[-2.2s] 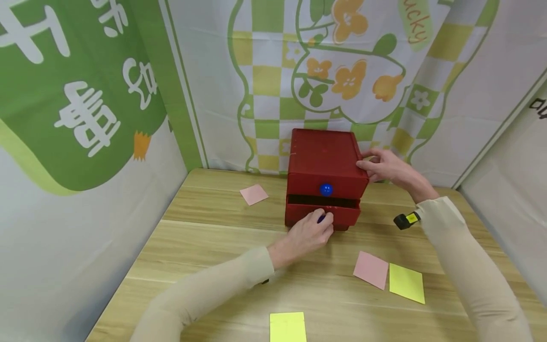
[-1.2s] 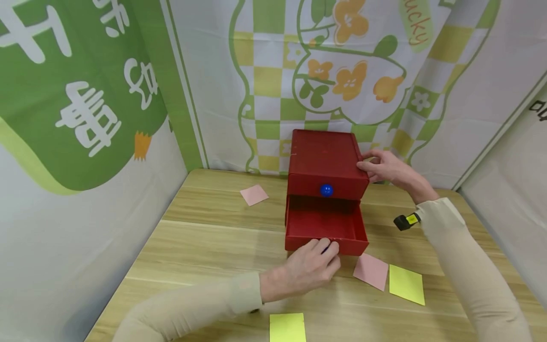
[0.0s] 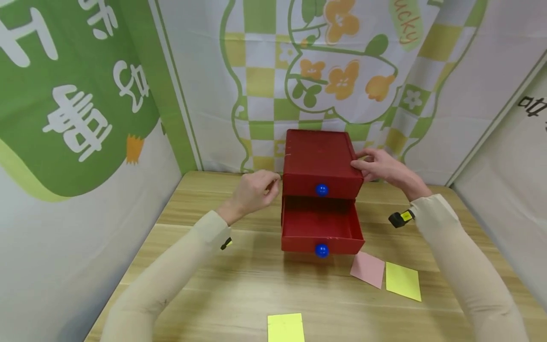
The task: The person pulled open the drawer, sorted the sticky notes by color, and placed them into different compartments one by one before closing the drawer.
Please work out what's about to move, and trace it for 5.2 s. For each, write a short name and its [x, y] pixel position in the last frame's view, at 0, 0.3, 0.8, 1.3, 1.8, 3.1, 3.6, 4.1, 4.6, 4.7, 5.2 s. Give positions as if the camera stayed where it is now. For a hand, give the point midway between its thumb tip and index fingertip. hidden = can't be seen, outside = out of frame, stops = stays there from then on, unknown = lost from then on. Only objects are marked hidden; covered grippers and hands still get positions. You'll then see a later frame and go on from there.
pink sticky note: [249, 196] [249, 196] [254, 197] [255, 194] [255, 192] [251, 191] [256, 184] [261, 183] [292, 192] [299, 196] [314, 214]
left hand: [271, 181] [259, 176] [247, 193] [243, 205] [248, 199] [241, 185] [244, 179] [247, 180] [278, 188] [286, 192] [297, 209]

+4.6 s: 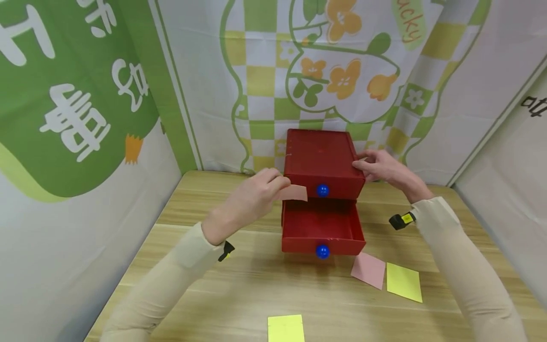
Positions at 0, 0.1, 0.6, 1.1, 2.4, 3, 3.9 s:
pink sticky note: [293, 193] [300, 197] [315, 215] [315, 219] [301, 225] stops
left hand: [279, 188] [286, 192] [297, 210] [296, 219] [294, 197] [282, 165] [276, 150]
right hand: [344, 161] [344, 161] [344, 161] [345, 161] [345, 162] [349, 169] [355, 231]

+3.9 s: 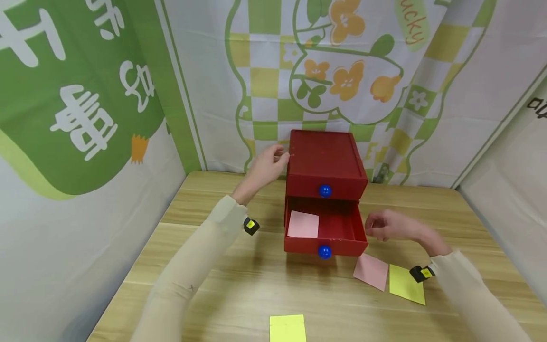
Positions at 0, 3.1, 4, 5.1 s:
pink sticky note: [371, 272] [371, 272] [389, 241] [362, 207]
right hand: [358, 232] [356, 255] [372, 227] [350, 194]

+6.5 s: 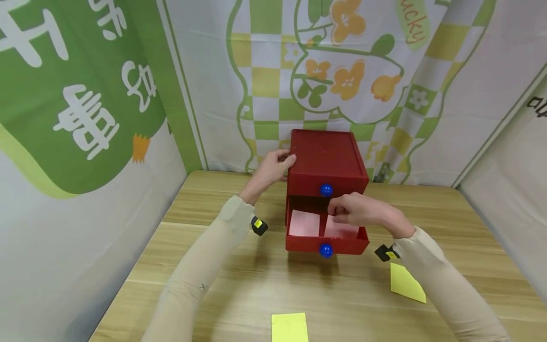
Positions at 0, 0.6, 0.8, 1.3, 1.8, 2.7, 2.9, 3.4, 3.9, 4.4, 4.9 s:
red drawer with blue knob: [326, 233] [326, 233] [326, 233] [326, 233] [327, 232] [326, 232] [326, 231] [325, 227] [325, 222] [324, 214] [323, 210]
right hand: [324, 220] [317, 227] [312, 230] [312, 250] [311, 265] [314, 256] [315, 254] [312, 249] [314, 240] [312, 228] [311, 219]

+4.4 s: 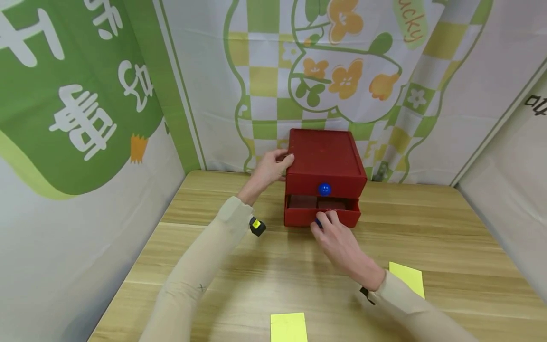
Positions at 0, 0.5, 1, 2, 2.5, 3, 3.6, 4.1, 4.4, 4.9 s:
red drawer with blue knob: hidden [310, 221] [310, 221] [310, 221] [310, 221] [317, 221] [317, 221] [318, 220] [317, 223] [318, 232]
right hand: [310, 227] [310, 218] [309, 214] [308, 220] [307, 232] [302, 230] [302, 229] [303, 229] [302, 230] [306, 249]

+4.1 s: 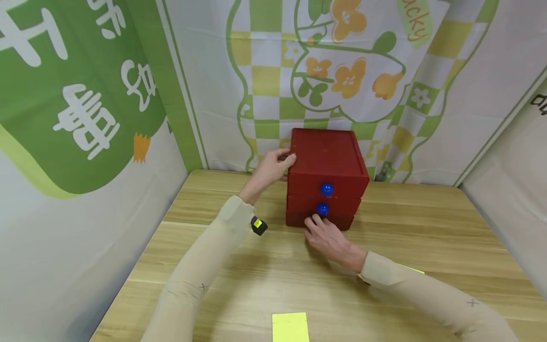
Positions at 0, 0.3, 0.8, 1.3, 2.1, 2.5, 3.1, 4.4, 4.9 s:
red drawer with blue knob: [320, 220] [319, 223] [320, 233] [322, 243] [323, 248] stops
right hand: [305, 229] [304, 230] [308, 249] [309, 271] [305, 281] [295, 279] [273, 312] [276, 320] [282, 312]

